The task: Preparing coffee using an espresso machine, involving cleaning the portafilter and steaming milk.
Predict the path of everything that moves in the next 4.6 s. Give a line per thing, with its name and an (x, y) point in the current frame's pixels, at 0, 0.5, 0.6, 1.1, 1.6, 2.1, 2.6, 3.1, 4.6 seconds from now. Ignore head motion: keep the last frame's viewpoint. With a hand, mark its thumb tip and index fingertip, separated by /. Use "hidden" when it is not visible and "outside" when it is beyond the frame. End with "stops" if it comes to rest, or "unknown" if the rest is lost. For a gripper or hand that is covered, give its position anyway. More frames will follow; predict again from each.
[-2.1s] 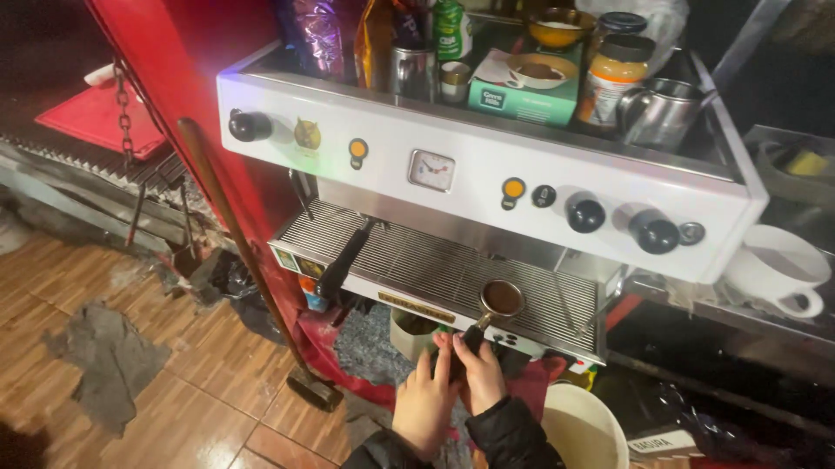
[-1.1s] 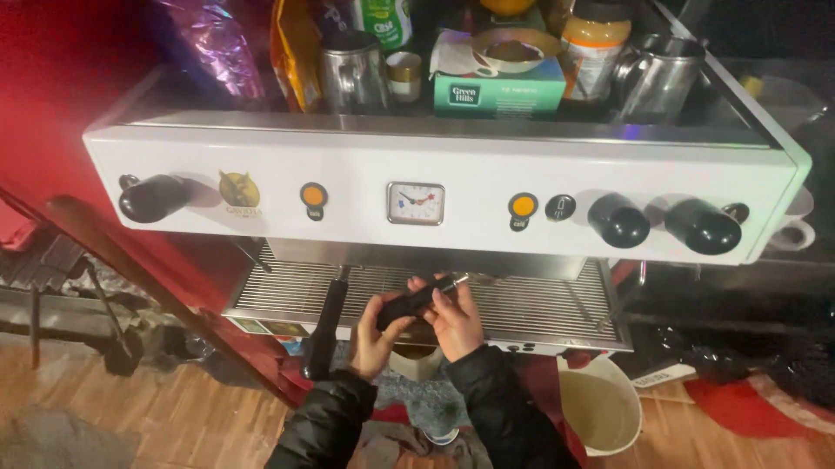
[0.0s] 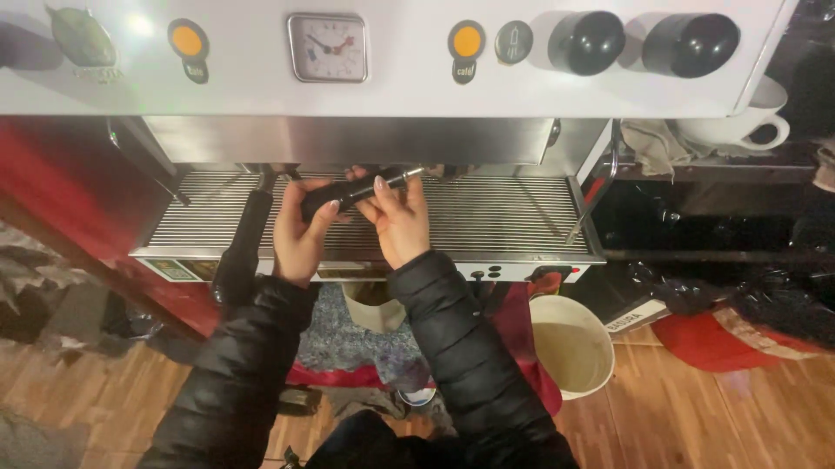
portafilter with black handle: (389, 180) (390, 184) (389, 190) (391, 183) (393, 199) (378, 196) (379, 207) (368, 194) (442, 230)
left hand: (333, 206)/(327, 187) (356, 213)/(343, 177) (359, 215)/(347, 181) (374, 212)/(353, 186) (377, 228)/(352, 206) (351, 211)/(338, 191) (352, 215)/(344, 207) (350, 192)/(341, 183) (470, 248)/(464, 256)
right hand: (380, 182)/(385, 166) (379, 185)/(386, 170) (380, 191)/(388, 177) (380, 188)/(385, 176) (387, 202)/(386, 189) (369, 197)/(373, 189) (364, 211)/(369, 198) (368, 189)/(372, 180) (541, 281)/(528, 278)

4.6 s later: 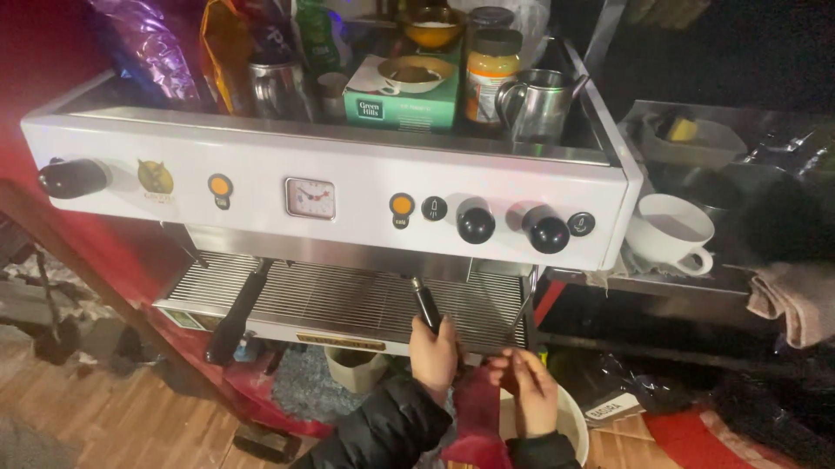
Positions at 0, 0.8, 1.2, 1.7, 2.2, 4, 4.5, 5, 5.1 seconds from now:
portafilter with black handle: (424, 298) (435, 292) (446, 292) (449, 282) (455, 289) hidden hidden hidden hidden
large white coffee cup: (669, 233) (669, 233) (669, 233) (669, 233) (669, 233) (825, 196) outside outside outside
left hand: (448, 318)/(443, 324) (454, 300)/(448, 298) (457, 295)/(460, 301) (461, 280)/(464, 286) (467, 287)/(465, 286) unknown
right hand: (515, 358)/(504, 353) (510, 332)/(504, 327) (511, 339)/(510, 324) (512, 334)/(514, 319) (530, 347)/(541, 324) (818, 238)/(818, 242) (816, 239)/outside (802, 243)/(821, 243) (792, 254)/(813, 255)

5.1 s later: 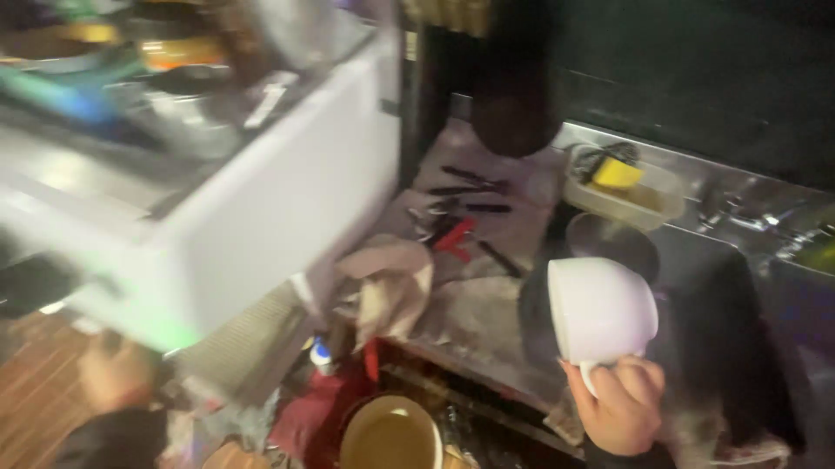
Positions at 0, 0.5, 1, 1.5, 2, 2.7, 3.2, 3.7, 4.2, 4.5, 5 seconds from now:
large white coffee cup: (601, 311) (265, 450) (60, 431) (81, 341) (118, 311) (144, 289) (130, 288) stops
left hand: (129, 312)/(136, 310) outside outside (46, 394)/(35, 312) (81, 356)/(88, 276) (114, 323)/(120, 270) (50, 256)/(4, 186) (79, 260)/(18, 191) (67, 199)/(15, 113) (80, 184)/(39, 110) (88, 188)/(47, 114)
right hand: (565, 364)/(577, 374) (345, 457)/(339, 427) (197, 395)/(173, 413) (190, 346)/(182, 377) (188, 339)/(180, 345) (127, 342)/(164, 323) (105, 440)/(128, 415) (116, 454)/(136, 432) (164, 452)/(179, 436) (166, 448)/(180, 431) (183, 428)/(195, 411)

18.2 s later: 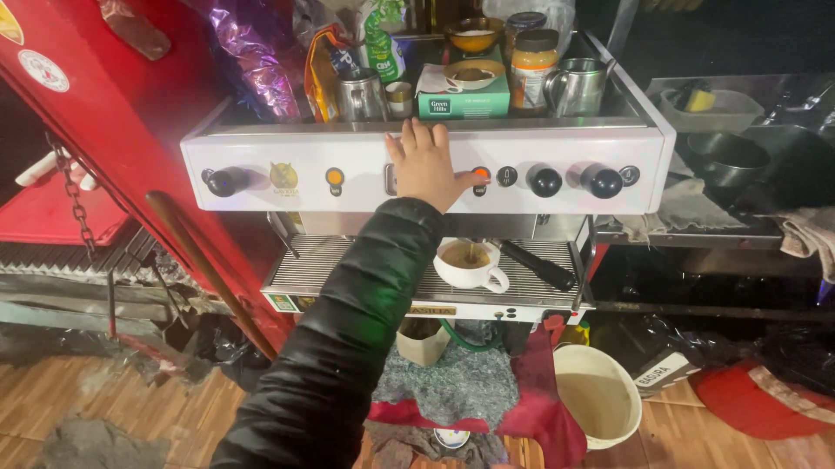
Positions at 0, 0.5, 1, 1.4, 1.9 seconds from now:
left hand: (483, 177)/(434, 128) (487, 178)/(435, 133) (491, 182)/(433, 135) (490, 181)/(433, 134) (488, 179)/(450, 110)

